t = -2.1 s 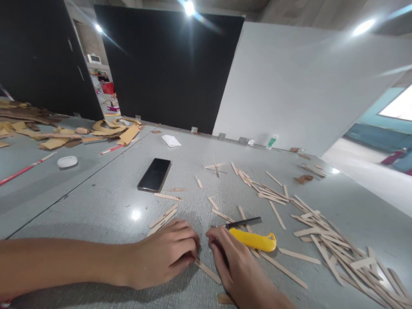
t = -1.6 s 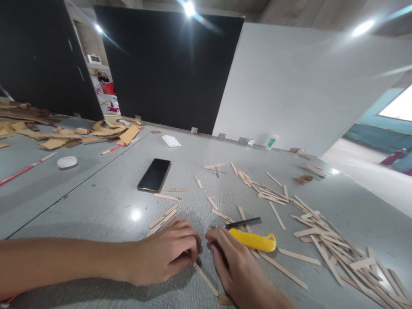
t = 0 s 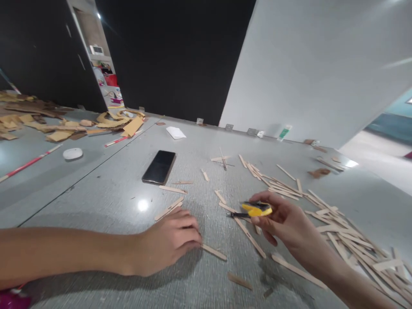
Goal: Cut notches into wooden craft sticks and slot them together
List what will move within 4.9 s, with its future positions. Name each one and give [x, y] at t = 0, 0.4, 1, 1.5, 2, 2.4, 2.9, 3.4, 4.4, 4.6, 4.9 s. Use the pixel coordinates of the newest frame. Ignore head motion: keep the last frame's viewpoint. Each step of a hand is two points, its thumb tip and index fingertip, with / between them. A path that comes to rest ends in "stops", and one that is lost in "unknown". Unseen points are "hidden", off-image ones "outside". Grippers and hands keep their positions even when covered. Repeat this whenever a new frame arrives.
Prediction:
notched wooden craft stick: [212, 251] [211, 245] [210, 258] [207, 270] [204, 267] [211, 256] [212, 258] [213, 258] [210, 263] stops
yellow utility knife: [257, 209] [273, 203] [271, 227] [272, 249] [278, 257] [273, 270] [269, 272] [266, 270] [267, 249] [267, 248] [263, 248]
left hand: [201, 240]/[202, 248] [198, 236]/[199, 244] [199, 251]/[202, 253] [199, 256]/[199, 262] [203, 266]/[200, 256] [203, 306]/[224, 269] outside/[225, 267] [204, 308]/[226, 267] [205, 300]/[218, 284] stops
right hand: [248, 212]/[250, 204] [271, 196]/[266, 208] [241, 218]/[235, 224] [225, 240]/[223, 242] [226, 237]/[221, 253] [226, 239]/[226, 257] [225, 238]/[223, 259] [218, 241]/[220, 261] [227, 239]/[226, 253] [226, 241]/[225, 254] [222, 243]/[222, 256]

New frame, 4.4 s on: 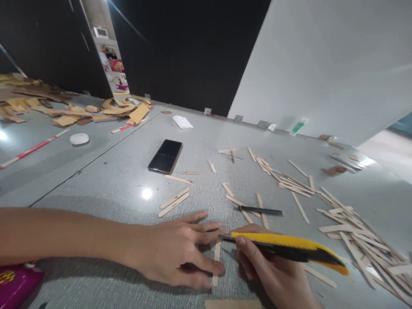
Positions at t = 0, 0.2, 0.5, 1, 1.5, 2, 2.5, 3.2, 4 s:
yellow utility knife: [283, 247] [283, 245] [278, 245] [277, 243] [277, 252] [268, 227] [267, 226] [273, 236] hidden
right hand: [238, 233]/[234, 247] [237, 235]/[233, 247] [232, 237]/[230, 249] [231, 238]/[232, 251] [227, 246]/[227, 260] [226, 228]/[235, 252] [226, 225]/[236, 256] [231, 230]/[237, 248] unknown

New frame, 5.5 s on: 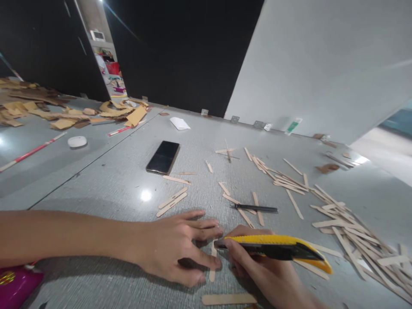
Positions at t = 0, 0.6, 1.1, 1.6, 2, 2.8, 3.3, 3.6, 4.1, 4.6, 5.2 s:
notched wooden craft stick: [214, 252] [213, 253] [214, 245] [207, 263] [210, 265] [218, 251] [220, 253] [219, 254] [219, 255] [219, 256] [217, 251]
yellow utility knife: [272, 247] [276, 269] [240, 295] [271, 272] [273, 269] [285, 270] [291, 259] [285, 269] [278, 276] [288, 270] [276, 257]
left hand: [204, 282]/[221, 269] [204, 283]/[220, 270] [203, 289]/[218, 265] [208, 262]/[219, 257] [203, 247]/[204, 253] [201, 284]/[227, 281] [205, 300]/[228, 275] [204, 302]/[227, 276] [204, 290]/[228, 272] [206, 285]/[229, 273] [205, 278]/[225, 268]
right hand: [225, 237]/[232, 258] [222, 249]/[229, 267] [227, 277]/[221, 284] [238, 248]/[233, 242] [242, 242]/[233, 226] [241, 234]/[236, 230] [237, 240]/[239, 245] [233, 241]/[234, 252] [231, 242]/[233, 261] [231, 244]/[230, 247] [267, 225]/[241, 219]

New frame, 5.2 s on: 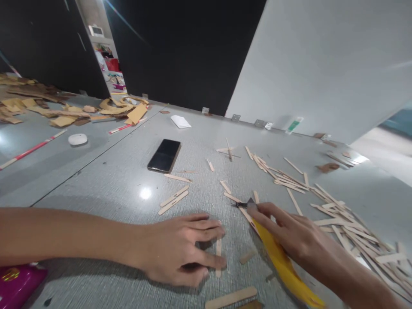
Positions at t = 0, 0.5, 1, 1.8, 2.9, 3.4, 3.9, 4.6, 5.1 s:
notched wooden craft stick: [219, 249] [216, 242] [217, 241] [219, 245] stops
yellow utility knife: [278, 255] [269, 226] stops
slim gold and black craft knife: hidden hidden hidden [283, 253] [269, 255] [266, 249] [267, 248] [264, 275] [272, 255]
left hand: [207, 275]/[227, 265] [205, 266]/[224, 255] [205, 266]/[225, 257] [204, 272]/[228, 266] [209, 271]/[229, 262] stops
right hand: [269, 224]/[243, 217] [254, 271]/[248, 285] unknown

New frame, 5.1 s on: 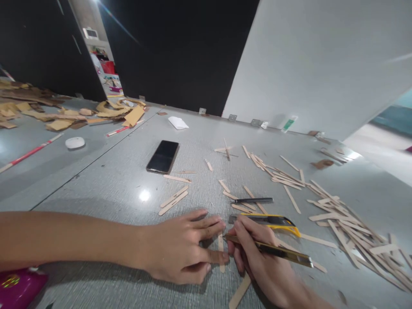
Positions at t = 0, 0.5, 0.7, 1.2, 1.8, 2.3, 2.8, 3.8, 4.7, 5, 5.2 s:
slim gold and black craft knife: [270, 250] [265, 263] [264, 254] [263, 249] [265, 252] [266, 257] [264, 258] [262, 240] [264, 252] [259, 237] [260, 234]
right hand: [230, 221]/[236, 249] [232, 239]/[225, 246] [242, 251]/[221, 230] [226, 229]/[230, 246] [227, 227]/[237, 253] [228, 228]/[234, 250] [233, 241]/[224, 248] [227, 221]/[230, 244] [226, 224]/[233, 249] [224, 224]/[228, 239] [225, 215]/[230, 241]

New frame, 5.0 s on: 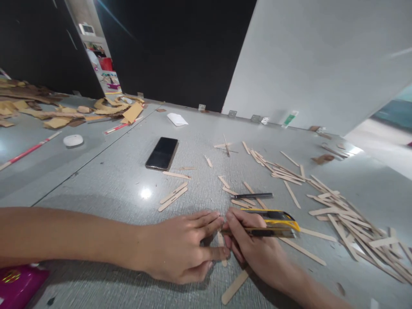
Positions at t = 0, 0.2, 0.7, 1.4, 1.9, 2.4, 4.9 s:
notched wooden craft stick: [221, 240] [221, 240] [224, 247] [229, 244] [227, 246] [213, 245] [210, 245]
slim gold and black craft knife: [259, 232] [260, 228] [279, 245] [286, 264] [299, 258] [263, 262] [237, 277]
left hand: [211, 267]/[231, 251] [211, 267]/[231, 251] [208, 235]/[216, 239] [222, 236]/[220, 254] [215, 235]/[207, 245] [207, 235]/[198, 244] [206, 238]/[197, 245]
right hand: [224, 219]/[228, 234] [225, 210]/[230, 236] [248, 206]/[234, 207] [235, 230]/[251, 270] [240, 219]/[237, 224] [220, 241]/[225, 266] [222, 266]/[215, 269]

